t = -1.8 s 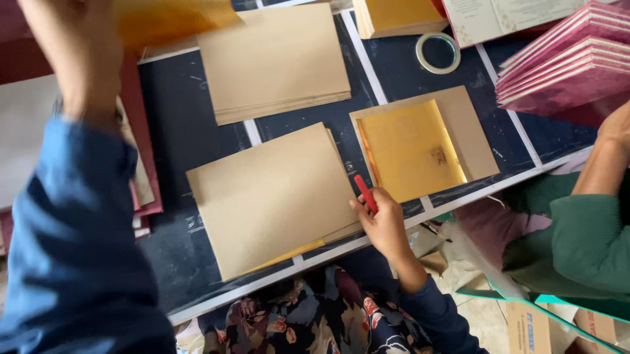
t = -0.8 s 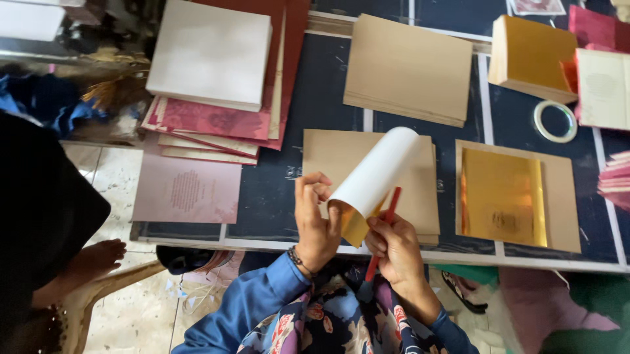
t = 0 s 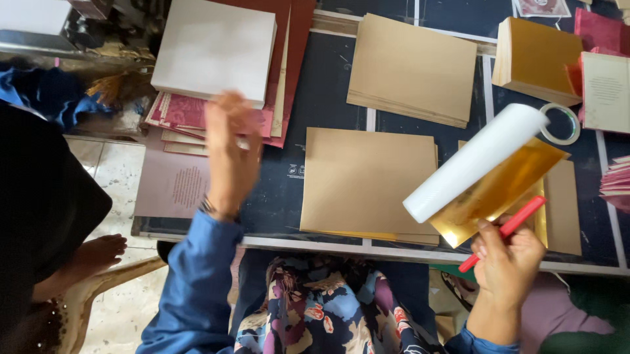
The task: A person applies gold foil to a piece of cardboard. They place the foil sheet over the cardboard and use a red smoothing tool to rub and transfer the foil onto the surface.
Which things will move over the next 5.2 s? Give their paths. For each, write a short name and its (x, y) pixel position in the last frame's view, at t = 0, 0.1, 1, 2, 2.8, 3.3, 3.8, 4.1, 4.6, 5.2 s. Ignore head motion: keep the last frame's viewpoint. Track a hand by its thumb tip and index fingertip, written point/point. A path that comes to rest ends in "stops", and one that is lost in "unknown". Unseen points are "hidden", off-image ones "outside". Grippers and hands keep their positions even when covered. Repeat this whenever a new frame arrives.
red smoothing tool: (504, 233) (496, 233) (519, 242) (516, 240) (509, 238) (498, 235) (451, 224) (455, 225) (463, 228) (503, 238)
gold foil sheet with white backing: (487, 177) (470, 178) (496, 183) (493, 183) (482, 185) (466, 184) (413, 180) (415, 181) (423, 184) (472, 187)
left hand: (251, 124)/(244, 104) (282, 155)/(284, 145) (308, 211)/(301, 187) (308, 208)/(305, 182) (309, 209)/(307, 185) (312, 205)/(310, 188) (368, 218)/(348, 196) (333, 196)/(325, 188) (317, 215)/(303, 184) (264, 93)/(243, 64)
right hand: (481, 220)/(495, 231) (474, 220)/(485, 230) (497, 226)/(509, 237) (495, 226)/(506, 237) (489, 223)/(496, 230) (477, 222)/(486, 229) (429, 215)/(437, 216) (436, 216)/(441, 221) (445, 220)/(451, 228) (482, 224)/(491, 232)

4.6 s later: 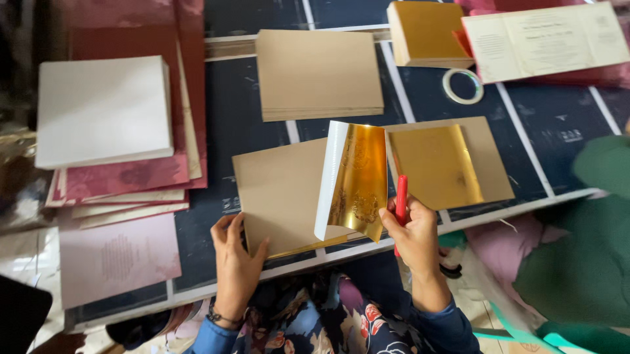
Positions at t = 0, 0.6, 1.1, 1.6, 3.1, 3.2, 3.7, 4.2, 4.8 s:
red smoothing tool: (401, 211) (437, 210) (438, 209) (396, 213) (364, 203) stops
gold foil sheet with white backing: (354, 181) (398, 170) (397, 170) (347, 183) (299, 195) stops
left hand: (266, 241)/(242, 215) (169, 139)/(136, 117) (142, 125)/(149, 143) (308, 235)/(281, 215) (259, 239)/(250, 239) stops
right hand: (384, 209)/(390, 215) (417, 202)/(426, 207) (418, 202)/(426, 206) (376, 214)/(384, 211) (347, 202)/(351, 200) stops

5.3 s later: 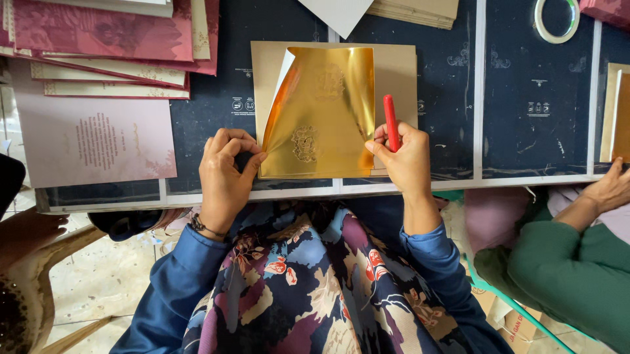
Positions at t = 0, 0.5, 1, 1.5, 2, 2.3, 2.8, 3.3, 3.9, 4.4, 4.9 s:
red smoothing tool: (393, 133) (392, 133) (393, 134) (388, 133) (391, 127) (392, 126) (389, 126) (414, 112) (383, 69) (361, 84) (330, 117)
left hand: (267, 153)/(257, 153) (268, 155)/(257, 153) (270, 154)/(259, 153) (266, 160)/(264, 114) (262, 136)/(258, 95) (265, 125)/(261, 94) (279, 130)/(285, 96) (351, 171)/(325, 91) (351, 172)/(321, 89) (339, 177)/(313, 91) (280, 180)/(258, 99)
right hand: (366, 142)/(376, 135) (368, 144)/(377, 135) (368, 143)/(378, 136) (368, 146)/(369, 126) (368, 146)/(372, 110) (367, 146)/(372, 108) (366, 148)/(370, 108) (412, 124)/(408, 102) (367, 69)/(354, 55) (344, 79)/(342, 75) (305, 111)/(295, 110)

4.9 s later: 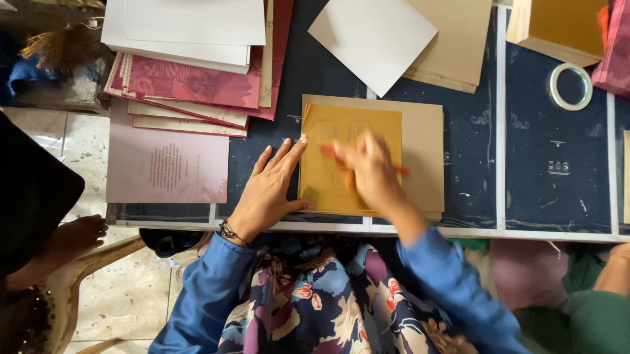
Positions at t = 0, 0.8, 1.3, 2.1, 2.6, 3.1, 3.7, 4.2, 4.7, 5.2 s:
red smoothing tool: (364, 160) (333, 128) (326, 124) (350, 148) (316, 164) (390, 199) (423, 214) (420, 185) (388, 122) (386, 140)
left hand: (313, 213)/(304, 141) (315, 213)/(285, 135) (311, 212)/(298, 139) (314, 211)/(304, 144) (311, 192)/(293, 134) (311, 198)/(303, 142) (316, 205)/(300, 136) (314, 206)/(300, 139) (311, 205)/(297, 137) (316, 210)/(294, 134)
right hand: (343, 154)/(333, 152) (310, 127)/(313, 129) (303, 122)/(298, 112) (343, 147)/(340, 114) (314, 164)/(307, 132) (384, 208)/(389, 186) (417, 211)/(407, 193) (405, 172)/(392, 163) (380, 120)/(377, 102) (376, 146)/(379, 120)

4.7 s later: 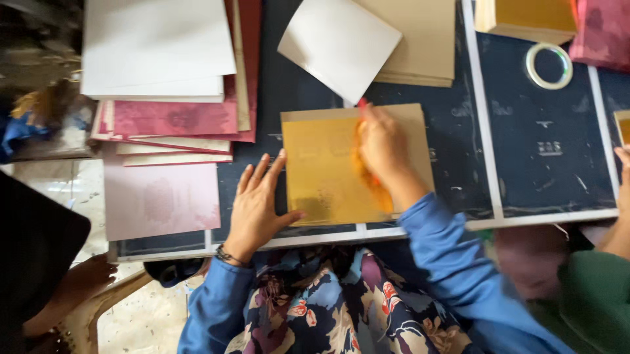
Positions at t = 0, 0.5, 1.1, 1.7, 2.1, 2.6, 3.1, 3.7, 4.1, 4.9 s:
red smoothing tool: (371, 128) (371, 146) (440, 191) (468, 139) (449, 53) (455, 43) (465, 34) (487, 176) (454, 195) (453, 183)
gold foil sheet with white backing: (340, 46) (340, 46) (340, 46) (340, 46) (337, 38) outside (129, 112) (124, 120) (238, 122) (342, 184)
brown cardboard sheet: (411, 37) (411, 37) (411, 37) (411, 37) (411, 37) (411, 37) (411, 37) (389, 133) (361, 165) (362, 163)
left hand: (305, 220)/(283, 155) (310, 223)/(279, 153) (309, 231)/(284, 155) (339, 123)/(330, 109) (368, 58)/(369, 59) outside (33, 137)/(28, 139) (35, 156)/(30, 161) (161, 147)/(161, 151) (309, 146)/(306, 142)
right hand: (364, 128)/(358, 111) (363, 153)/(362, 128) (435, 195)/(439, 176) (456, 143)/(467, 144) (423, 68)/(454, 61) (422, 64)/(458, 55) (430, 63)/(463, 52) (469, 167)/(480, 159) (429, 189)/(441, 184) (416, 192)/(430, 185)

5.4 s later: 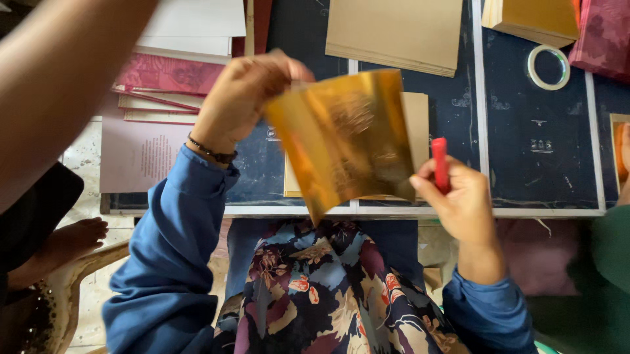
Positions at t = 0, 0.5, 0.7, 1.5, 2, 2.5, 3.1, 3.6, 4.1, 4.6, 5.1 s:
red smoothing tool: (440, 169) (452, 174) (434, 177) (411, 177) (411, 176) (406, 167) (401, 167) (405, 168) stops
gold foil sheet with white backing: (343, 141) (372, 125) (357, 135) (342, 138) (346, 138) (344, 141) (341, 141) stops
left hand: (289, 72)/(296, 82) (306, 161)/(300, 164) (297, 171)/(294, 173) (288, 176)/(284, 173) (292, 176)/(286, 172) (293, 177)/(287, 172) (289, 178)/(282, 173) (292, 178)/(293, 156) (290, 147)/(293, 125) stops
right hand: (417, 176)/(423, 179) (425, 176)/(432, 176) (410, 179)/(417, 177) (389, 172)/(396, 173) (391, 174)/(398, 173) (386, 174)/(392, 175) (384, 176)/(391, 175) (387, 179)/(390, 163) (386, 181)/(387, 156) (389, 184)/(394, 150) (382, 178)/(390, 151)

